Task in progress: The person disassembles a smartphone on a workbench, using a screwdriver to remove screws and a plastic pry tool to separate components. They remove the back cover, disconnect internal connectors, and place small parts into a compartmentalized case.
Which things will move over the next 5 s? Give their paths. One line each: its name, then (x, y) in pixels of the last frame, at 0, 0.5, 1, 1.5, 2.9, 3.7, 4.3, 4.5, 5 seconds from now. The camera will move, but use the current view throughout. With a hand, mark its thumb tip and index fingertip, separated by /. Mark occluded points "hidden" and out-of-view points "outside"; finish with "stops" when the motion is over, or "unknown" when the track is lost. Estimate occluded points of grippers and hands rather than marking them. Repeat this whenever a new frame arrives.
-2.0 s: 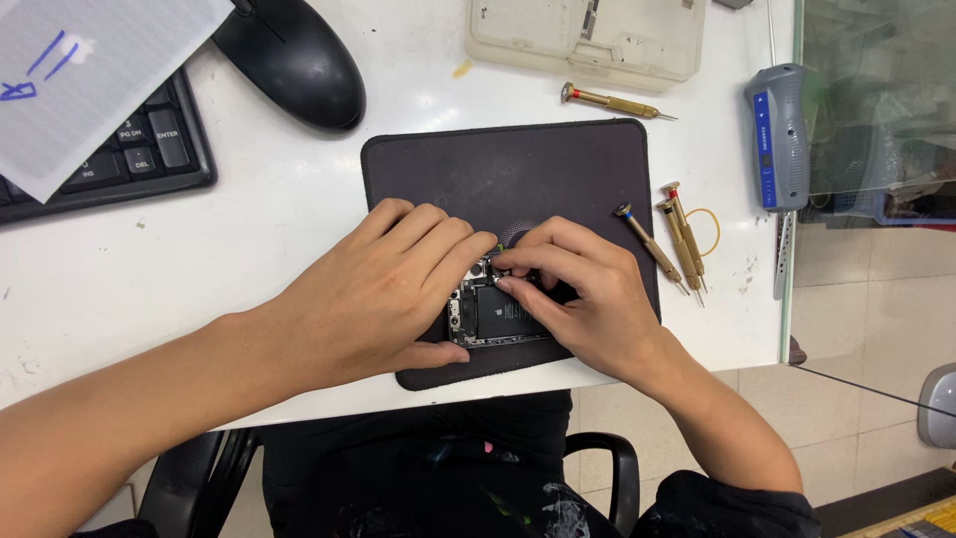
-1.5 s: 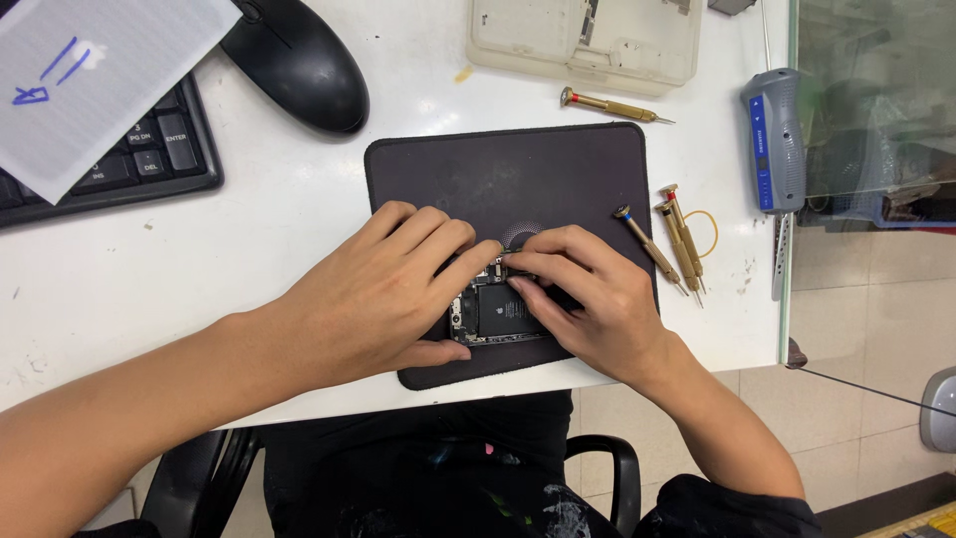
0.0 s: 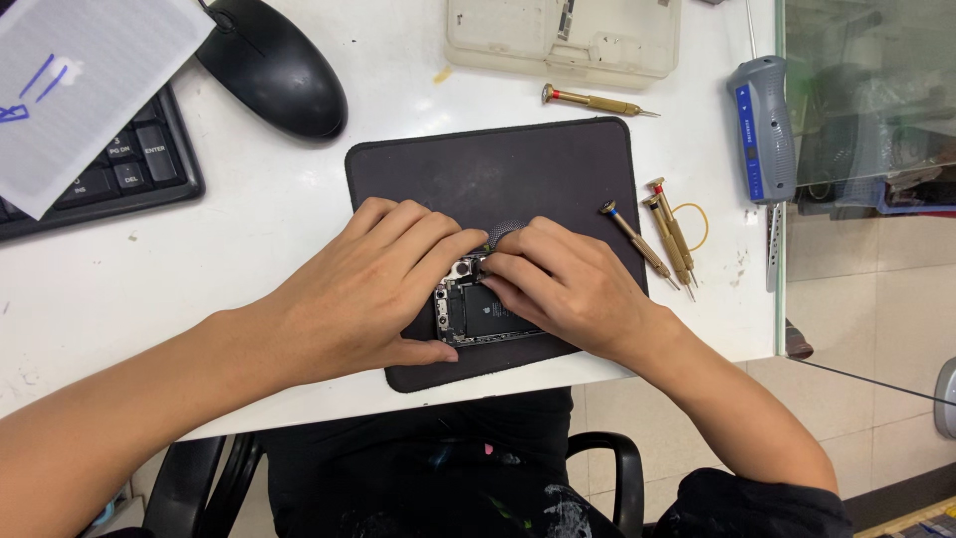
left hand: (447, 363)/(473, 240) (444, 368)/(472, 232) (445, 369)/(471, 231) (445, 371)/(470, 235) (446, 372)/(470, 241) (445, 372)/(470, 237) (446, 370)/(477, 261) (447, 371)/(474, 266) (447, 377)/(473, 280)
right hand: (489, 283)/(492, 263) (487, 281)/(493, 265) (484, 288)/(492, 277) (488, 284)/(490, 280) (482, 290)/(491, 274) (489, 289)/(493, 282) (485, 288)/(493, 278) (483, 289)/(492, 276) (498, 303)/(491, 284)

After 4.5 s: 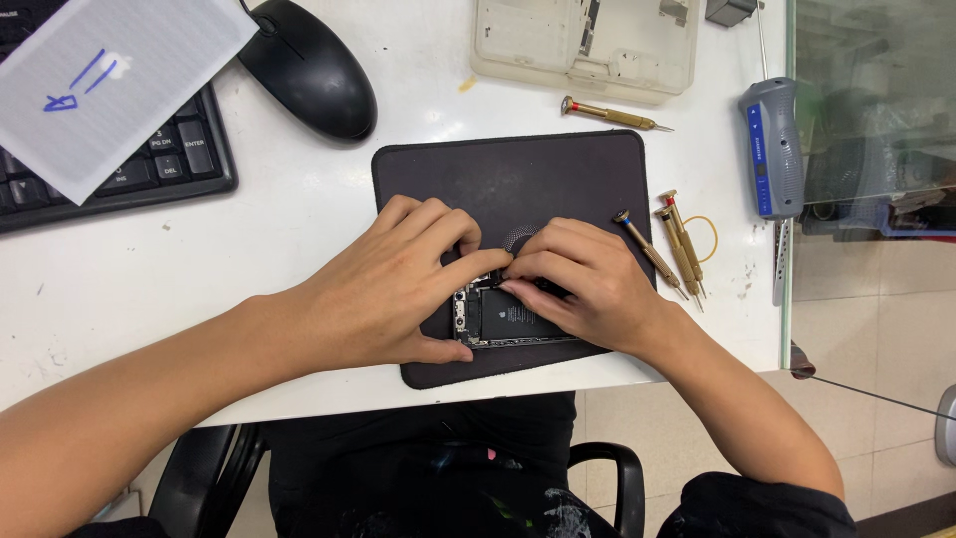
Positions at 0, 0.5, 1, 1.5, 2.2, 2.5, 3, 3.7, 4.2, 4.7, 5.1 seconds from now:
left hand: (464, 367)/(495, 266) (464, 374)/(493, 280) (466, 371)/(497, 272) (468, 367)/(497, 254) (466, 371)/(494, 245) (468, 369)/(497, 248) (468, 369)/(495, 282) (470, 369)/(495, 290) (468, 367)/(490, 288) stops
right hand: (502, 289)/(513, 276) (516, 304)/(512, 284) (518, 295)/(513, 283) (513, 284)/(507, 267) (501, 286)/(508, 284) (503, 284)/(502, 274) (527, 288)/(523, 267) (511, 299)/(508, 283) stops

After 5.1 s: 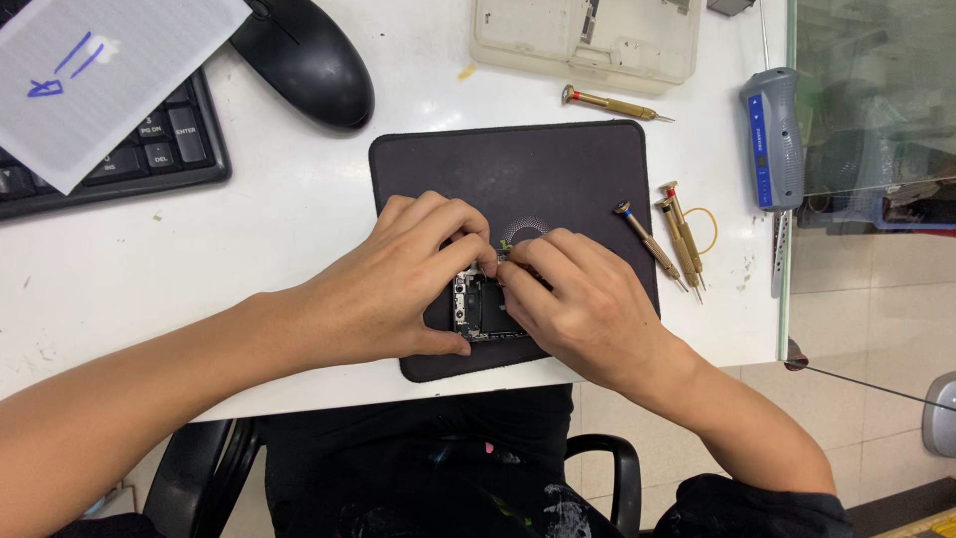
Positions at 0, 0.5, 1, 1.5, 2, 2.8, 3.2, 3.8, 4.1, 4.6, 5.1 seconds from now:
curved metal tweezers: (781, 251) (781, 251) (781, 251) (781, 251) (788, 265) (669, 334) (557, 300) (550, 304) (549, 304) (551, 300) (559, 279)
right hand: (507, 289)/(509, 271) (513, 289)/(509, 272) (518, 288)/(503, 266) (548, 271)/(546, 256) (760, 247)/(773, 237) (657, 335)/(662, 300) (571, 303)/(544, 271) (563, 311)/(535, 281) (563, 308)/(531, 281) (562, 305)/(539, 275) (560, 291)/(544, 263)

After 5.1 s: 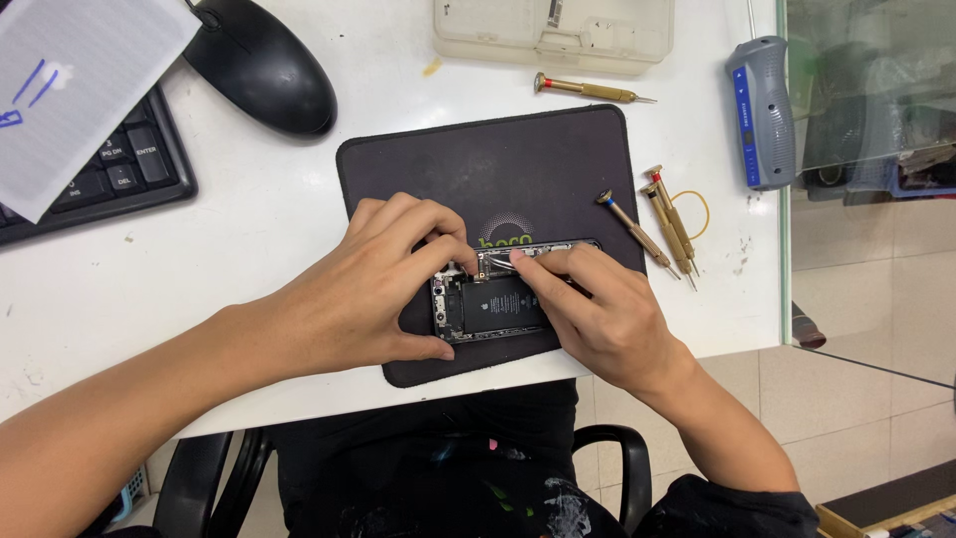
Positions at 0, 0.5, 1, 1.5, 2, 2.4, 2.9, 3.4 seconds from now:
left hand: (445, 367)/(469, 278) (478, 279)/(468, 246) (468, 265)/(468, 248) (469, 269)/(469, 253) (476, 265)/(459, 261) (461, 271)/(464, 256) (459, 280)/(454, 272) (458, 284)/(458, 274)
right hand: (536, 282)/(514, 254) (535, 268)/(519, 240) (533, 267)/(524, 239) (533, 266)/(526, 235) (527, 268)/(519, 238) (527, 272)/(520, 240) (525, 273)/(516, 241) (526, 277)/(519, 247)

